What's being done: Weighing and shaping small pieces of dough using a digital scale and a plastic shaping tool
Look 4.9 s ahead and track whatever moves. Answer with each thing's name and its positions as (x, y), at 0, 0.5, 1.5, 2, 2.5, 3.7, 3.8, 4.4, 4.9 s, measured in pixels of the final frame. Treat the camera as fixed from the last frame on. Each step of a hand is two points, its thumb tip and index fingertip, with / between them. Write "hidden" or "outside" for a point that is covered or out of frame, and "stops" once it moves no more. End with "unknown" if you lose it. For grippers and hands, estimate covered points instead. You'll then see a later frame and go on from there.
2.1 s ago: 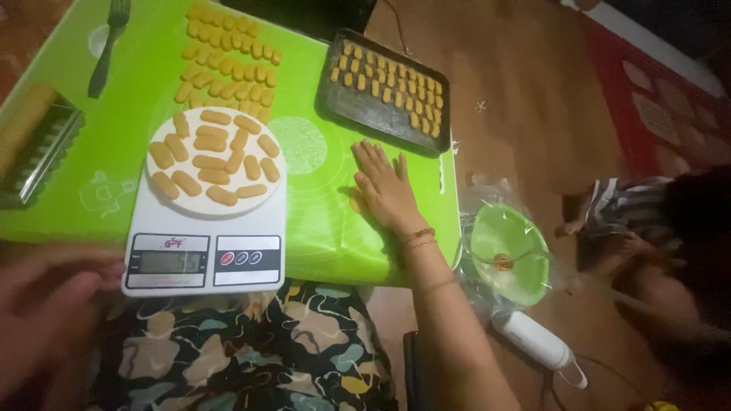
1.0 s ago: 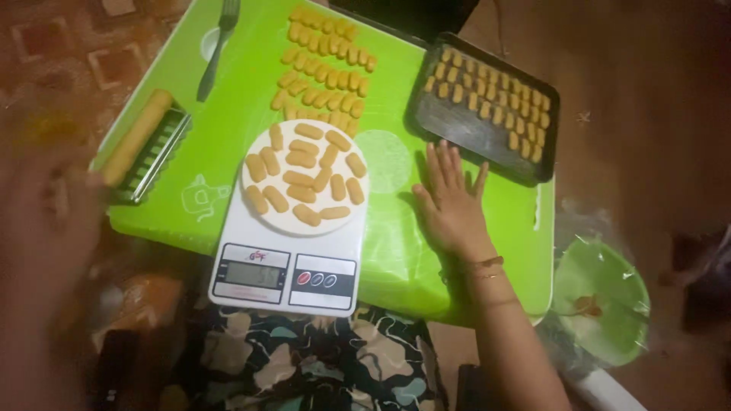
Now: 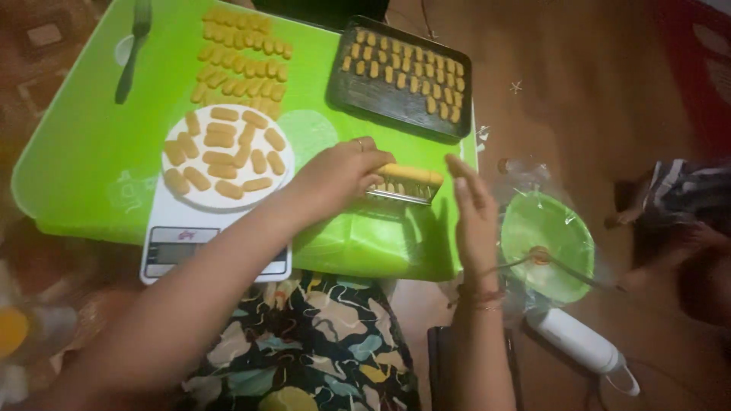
metal dough cutter with yellow handle: (402, 183) (405, 180) (403, 187) (395, 111) (367, 142) (352, 144) stops
left hand: (380, 176)/(389, 164) (383, 180)/(395, 168) (382, 185)/(391, 178) (376, 124)/(379, 101) (344, 145)/(351, 125) (256, 333)/(275, 315) (262, 336)/(280, 318) (275, 341)/(293, 324) (271, 338)/(289, 324)
right hand: (454, 180)/(450, 158) (431, 181)/(428, 161) (429, 187)/(424, 175) (480, 168)/(481, 150) (416, 211)/(424, 181) (409, 212)/(416, 204) (409, 211)/(420, 206) (399, 216)/(401, 215) (388, 219)/(397, 219)

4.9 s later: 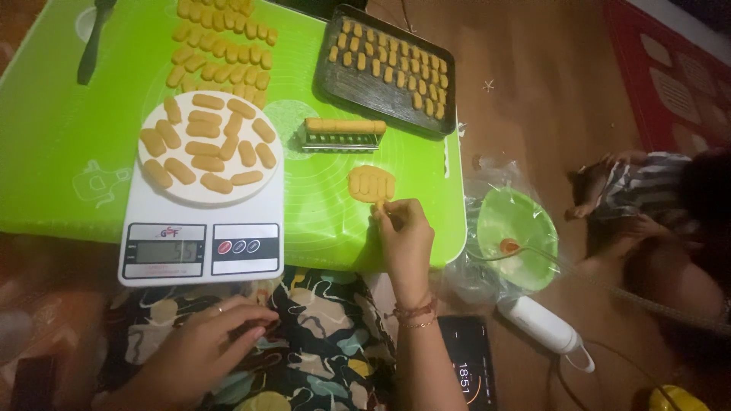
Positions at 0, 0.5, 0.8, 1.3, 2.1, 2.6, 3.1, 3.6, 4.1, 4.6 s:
right hand: (377, 210)/(386, 211) (368, 215)/(386, 209) (364, 216)/(383, 209) (358, 217)/(382, 206) (357, 215)/(377, 205) (350, 217)/(374, 207) (341, 219)/(365, 207) (415, 190)/(408, 186) (416, 199)/(392, 177) (406, 187)/(391, 177)

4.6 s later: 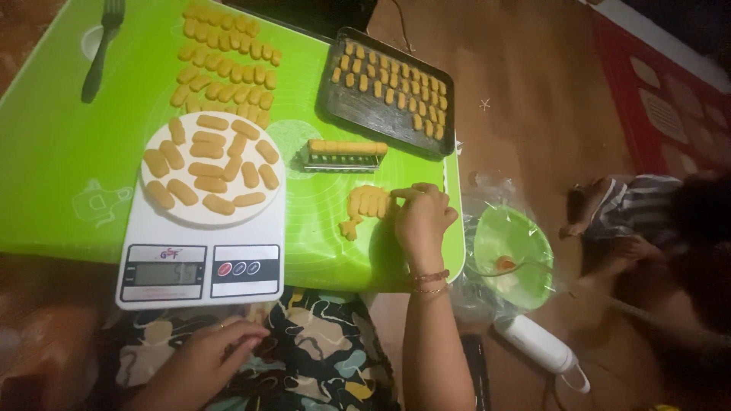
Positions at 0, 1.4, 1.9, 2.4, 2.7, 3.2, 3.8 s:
lump of yellow dough: (365, 205) (358, 207) (353, 205) (348, 204) (341, 203) (337, 207) hidden
right hand: (405, 208)/(390, 197) (382, 190)/(376, 205) (371, 187)/(356, 186) (376, 198)/(354, 192) (354, 200)/(337, 196) (348, 207)/(337, 207) (339, 233)/(341, 230)

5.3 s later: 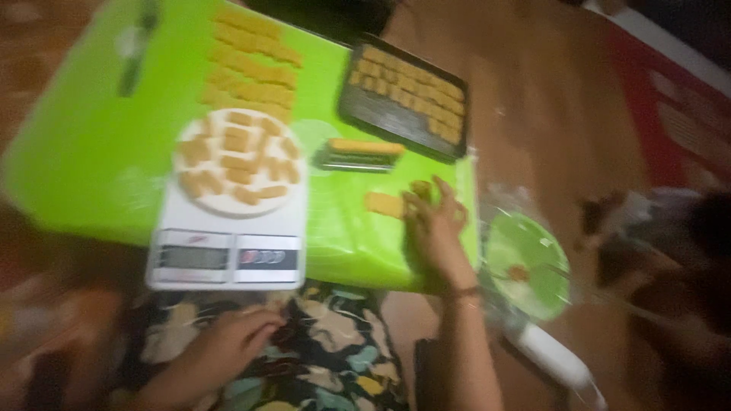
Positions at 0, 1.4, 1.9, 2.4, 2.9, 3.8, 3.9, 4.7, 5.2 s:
small oblong dough piece: (404, 210) (360, 300) (315, 271) (276, 247) (212, 158) (209, 150) stops
small oblong dough piece: (396, 208) (396, 208) (396, 208) (396, 208) (396, 208) (396, 208) (396, 208) (402, 208) (416, 208)
left hand: (273, 330)/(285, 325) (344, 309)/(351, 303) (338, 330)/(338, 327) (264, 253)/(276, 252) (212, 167)/(220, 176) (9, 206)/(26, 195) (11, 211)/(30, 200) (44, 219)/(54, 212) (64, 224)/(78, 216)
right hand: (410, 212)/(403, 197) (363, 317)/(367, 293) (325, 332)/(317, 308) (321, 311)/(335, 254) (371, 257)/(374, 235) (437, 229)/(441, 232) (440, 224)/(441, 225) (406, 209)/(399, 200) (414, 210)/(409, 198)

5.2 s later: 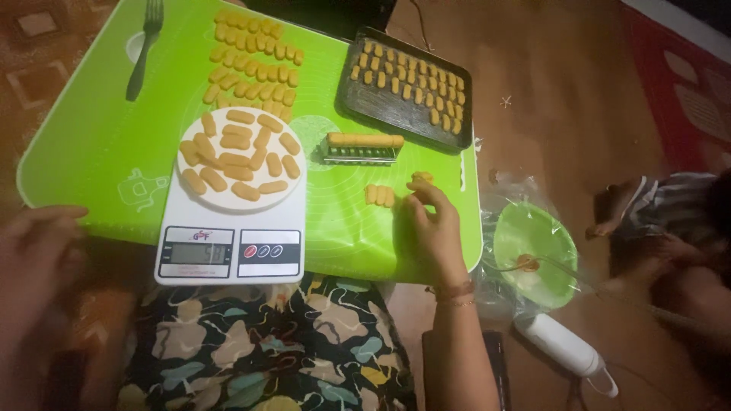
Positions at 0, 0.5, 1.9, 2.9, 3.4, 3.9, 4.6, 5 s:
small oblong dough piece: (413, 199) (335, 285) (261, 167) stops
small oblong dough piece: (389, 198) (389, 198) (389, 198) (389, 198) (394, 192) (392, 199) (360, 283) (351, 297)
left hand: (72, 223)/(85, 214) (306, 300)/(316, 283) (266, 172)/(256, 157) (0, 201)/(5, 207) unknown
right hand: (411, 200)/(406, 188) (354, 281)/(348, 274) (358, 277)/(365, 246) (418, 193)/(412, 183) (402, 197)/(395, 185) (398, 195)/(399, 181) (348, 302)/(360, 268) (340, 303)/(333, 281)

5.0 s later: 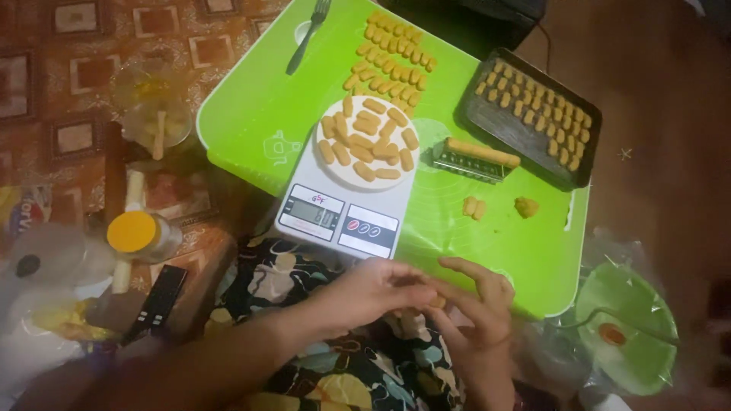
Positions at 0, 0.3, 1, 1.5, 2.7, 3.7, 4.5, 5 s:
small oblong dough piece: (437, 301) (389, 179) (395, 142) stops
small oblong dough piece: (479, 210) (479, 210) (479, 210) (481, 218) (483, 213) (493, 249) (424, 304) (436, 315)
left hand: (433, 296)/(437, 297) (391, 200)/(396, 199) (290, 97)/(298, 98) (363, 127)/(377, 121) (302, 119)/(308, 121) (386, 247)/(399, 233) (436, 305)/(435, 320) (418, 276)/(438, 317)
right hand: (423, 304)/(426, 280) (407, 308)/(439, 256) (480, 262)/(489, 242) (473, 231)/(481, 216) (483, 219)/(474, 216) (498, 254)/(498, 244) (422, 316)/(431, 289) (412, 319)/(425, 291)

